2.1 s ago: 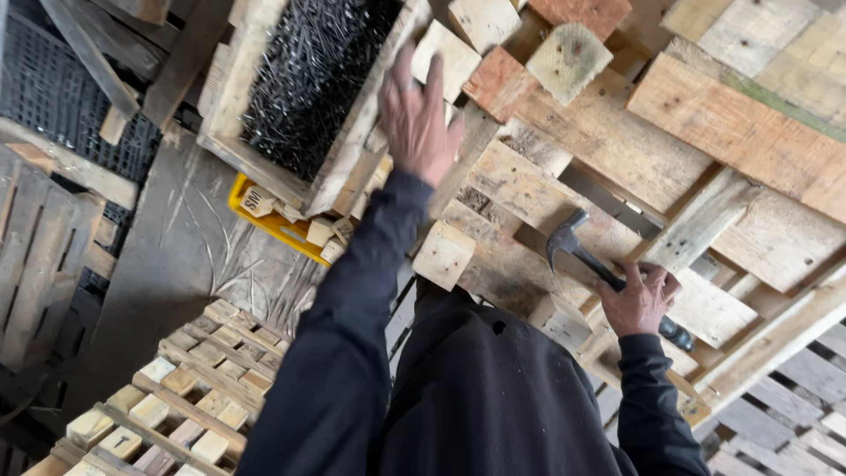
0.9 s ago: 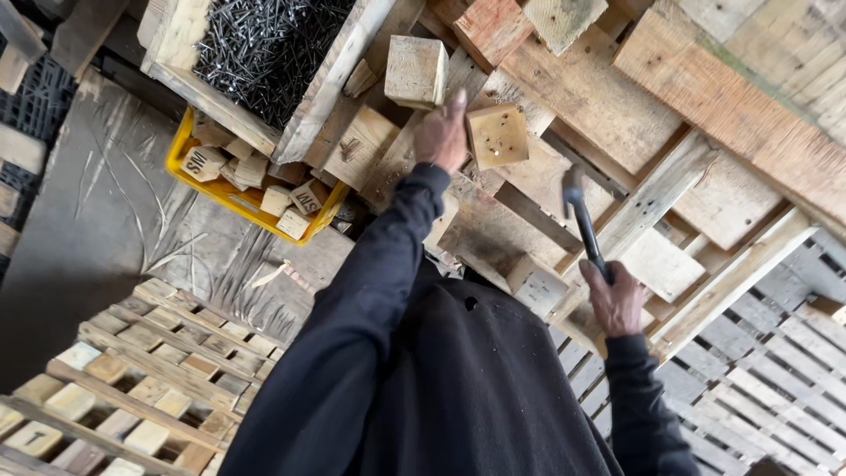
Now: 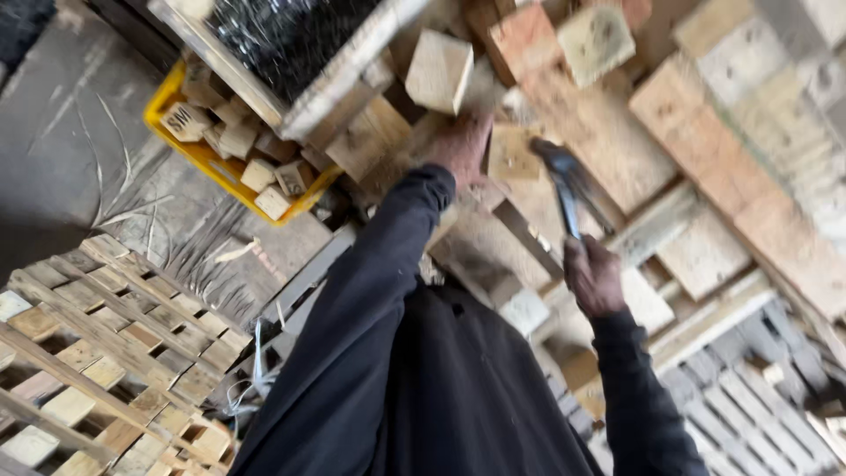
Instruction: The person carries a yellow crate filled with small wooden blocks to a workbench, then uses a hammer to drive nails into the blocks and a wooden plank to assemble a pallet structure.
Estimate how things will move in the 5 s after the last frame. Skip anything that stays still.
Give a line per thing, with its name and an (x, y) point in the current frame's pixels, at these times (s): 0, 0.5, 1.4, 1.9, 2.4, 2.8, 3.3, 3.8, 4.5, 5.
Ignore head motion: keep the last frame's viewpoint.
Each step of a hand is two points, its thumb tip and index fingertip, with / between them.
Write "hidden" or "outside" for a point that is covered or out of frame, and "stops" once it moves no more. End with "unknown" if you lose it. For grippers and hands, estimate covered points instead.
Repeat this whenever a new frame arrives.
claw hammer: (567, 205) (544, 213) (603, 236) (548, 225) (576, 239) (562, 233) (566, 232) (567, 240) (751, 402) (677, 271)
pale yellow wooden block: (516, 152) (514, 151) (516, 150) (550, 138) outside outside stops
greenish wooden block with cut corners: (595, 42) (595, 42) (595, 42) (595, 42) (595, 42) (602, 84) (607, 39) (514, 168) (511, 142) (509, 151)
left hand: (498, 191)/(497, 93) (500, 187)/(500, 95) (496, 184)/(499, 106) (518, 175)/(506, 101) (658, 20)/outside (611, 100)/(593, 22) (579, 11)/(604, 10) (504, 202)/(494, 134) (502, 183)/(521, 100) (488, 186)/(508, 114)
right hand: (564, 238)/(559, 255) (548, 229)/(541, 236) (553, 265)/(557, 252) (553, 257)/(542, 275) (568, 261)/(558, 283) (550, 255)/(547, 271) (550, 256)/(547, 273) (547, 263)/(550, 278) (728, 407)/(720, 359) (615, 280)/(593, 273)

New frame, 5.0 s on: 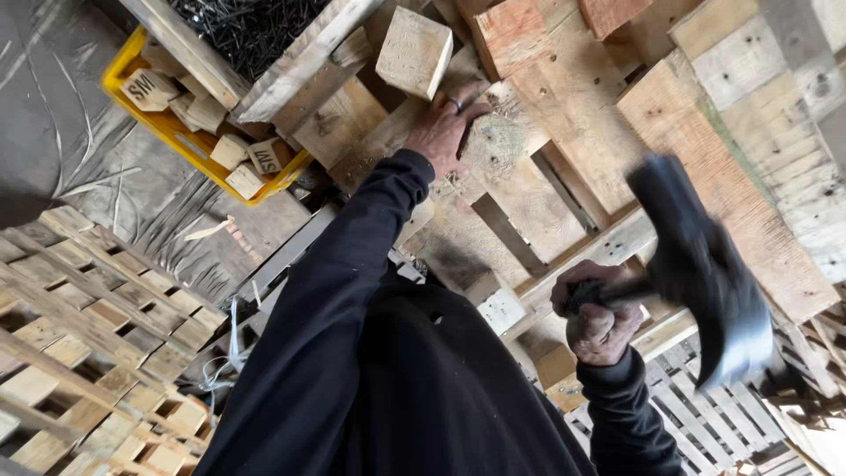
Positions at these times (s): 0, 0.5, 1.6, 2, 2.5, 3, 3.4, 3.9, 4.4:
claw hammer: (654, 284) (521, 226) (535, 218) (534, 219) (535, 221) (535, 219) (536, 214) stops
reddish wooden block: (509, 34) (509, 34) (518, 54) (536, 72) outside outside stops
left hand: (471, 179)/(494, 103) (476, 180)/(495, 108) (489, 76)/(542, 6) (537, 75)/(526, 38) outside unknown
right hand: (590, 289)/(569, 280) (525, 257)/(526, 263) (520, 246)/(529, 254) (518, 244)/(530, 253) (520, 243)/(529, 256) (521, 241)/(530, 254) stops

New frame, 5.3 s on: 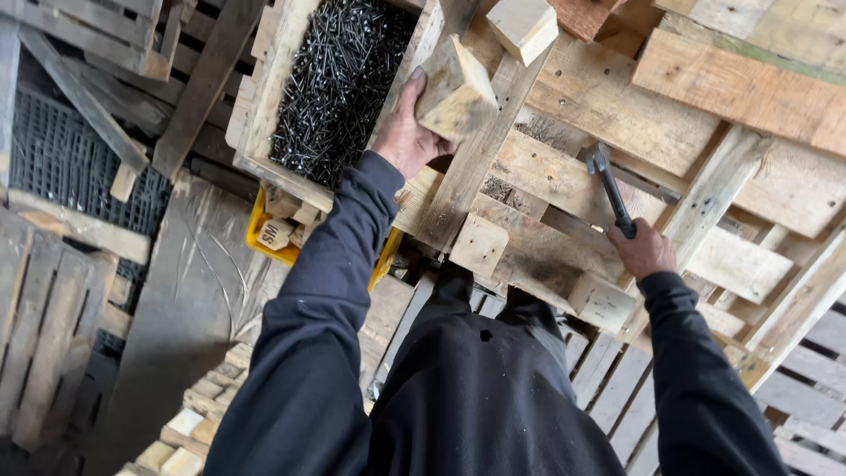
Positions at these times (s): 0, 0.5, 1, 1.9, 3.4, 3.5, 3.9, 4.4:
claw hammer: (615, 198) (549, 200) (628, 197) stops
rough pale wooden block: (456, 93) (469, 109) stops
beige wooden block with nail holes: (478, 245) (479, 250) (491, 253) (496, 268) stops
orange wooden plank: (747, 93) (747, 93) (747, 93) (726, 166) (693, 187) (681, 186) (689, 181) (598, 309)
patchy beige wooden plank: (767, 26) (767, 26) (767, 26) (767, 26) outside outside outside hidden
green-stained wooden plank: (753, 52) hidden hidden (829, 128) (788, 169) (780, 168) (762, 164) (735, 176)
left hand: (425, 61)/(456, 80) (525, 265)/(521, 257) (526, 261)/(528, 237) (561, 200)/(550, 179) unknown
right hand: (598, 219)/(624, 226) (554, 229)/(581, 231) (683, 177)/(716, 156) outside outside outside outside (797, 430)/(791, 425)

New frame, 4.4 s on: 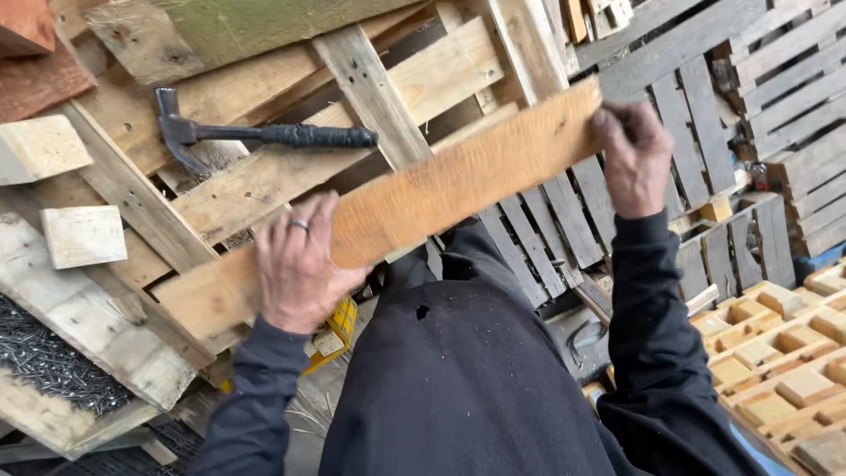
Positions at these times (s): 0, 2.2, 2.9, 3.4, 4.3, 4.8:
grey-white wooden block: hidden hidden hidden hidden (347, 225) (300, 249)
orange wooden plank: (383, 212) (367, 207) (371, 203) (405, 179) (436, 122) (402, 139)
left hand: (372, 269)/(328, 193) (323, 238)/(285, 211) (355, 243)/(277, 192) (347, 190)/(370, 165) (371, 241)/(312, 212) (315, 282)/(221, 244)
right hand: (605, 115)/(602, 114) (539, 91)/(555, 78) (520, 104)/(523, 81) (465, 179)/(455, 124) (504, 213)/(526, 147) (482, 221)/(494, 160)

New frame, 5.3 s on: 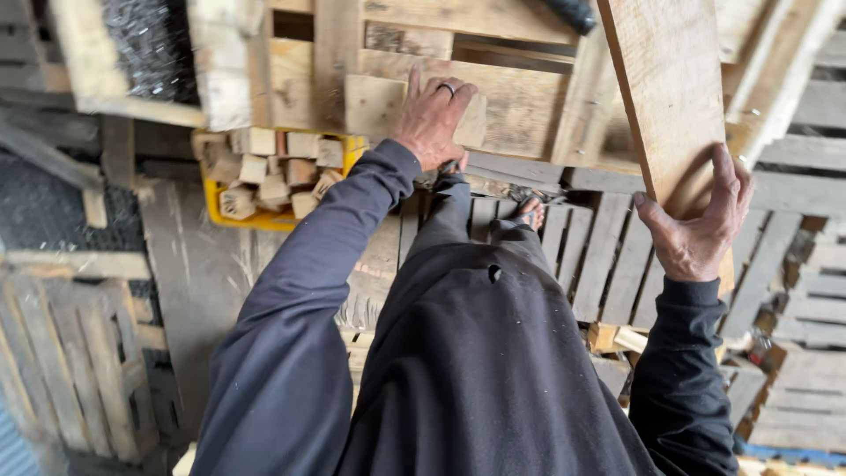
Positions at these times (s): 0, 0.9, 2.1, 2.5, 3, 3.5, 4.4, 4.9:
orange wooden plank: (665, 79) (555, 102) (518, 112) (442, 113) (415, 114) (408, 117) (472, 116) (574, 114)
left hand: (465, 148)/(482, 83) (505, 197)/(475, 131) (452, 160)/(434, 50) (662, 203)/(718, 110) (654, 191)/(707, 122) (645, 193)/(703, 125) (673, 199)/(719, 109) (205, 71)/(186, 56)
right hand: (639, 204)/(715, 156) (582, 172)/(588, 92) (643, 189)/(714, 155) (649, 186)/(710, 115) (625, 186)/(690, 119) (623, 186)/(681, 121) (672, 183)/(745, 144) (364, 132)/(358, 129)

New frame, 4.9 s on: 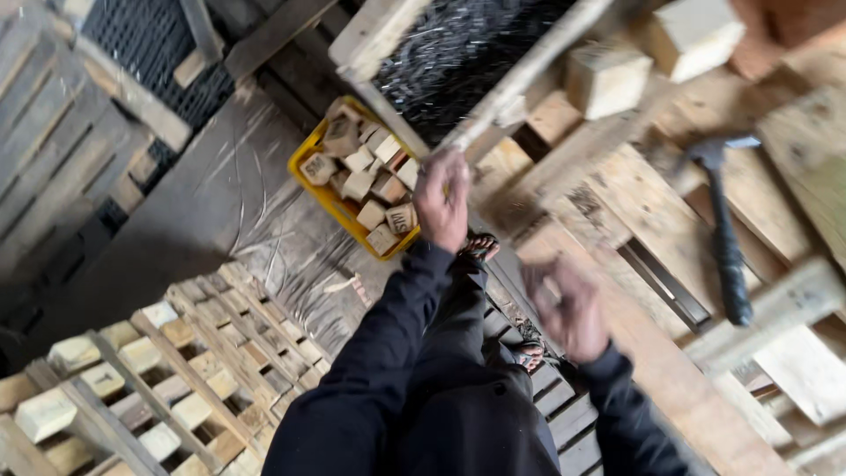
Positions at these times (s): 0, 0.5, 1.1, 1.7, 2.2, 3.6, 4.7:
orange wooden plank: (648, 364) (648, 364) (648, 364) (648, 364) (648, 364) (648, 364) (580, 370)
bunch of nails: hidden hidden hidden (445, 84) (421, 87) (469, 141) (681, 362)
left hand: (466, 159)/(462, 139) (389, 71)/(388, 46) (402, 59)/(400, 47) (409, 15)/(450, 41) (414, 40)/(426, 40) (458, 91)/(479, 88) (714, 366)/(701, 358)
right hand: (534, 286)/(532, 281) (458, 139)/(462, 115) (451, 115)/(456, 98) (452, 82)/(442, 66) (451, 63)/(445, 59) (518, 103)/(523, 104) outside

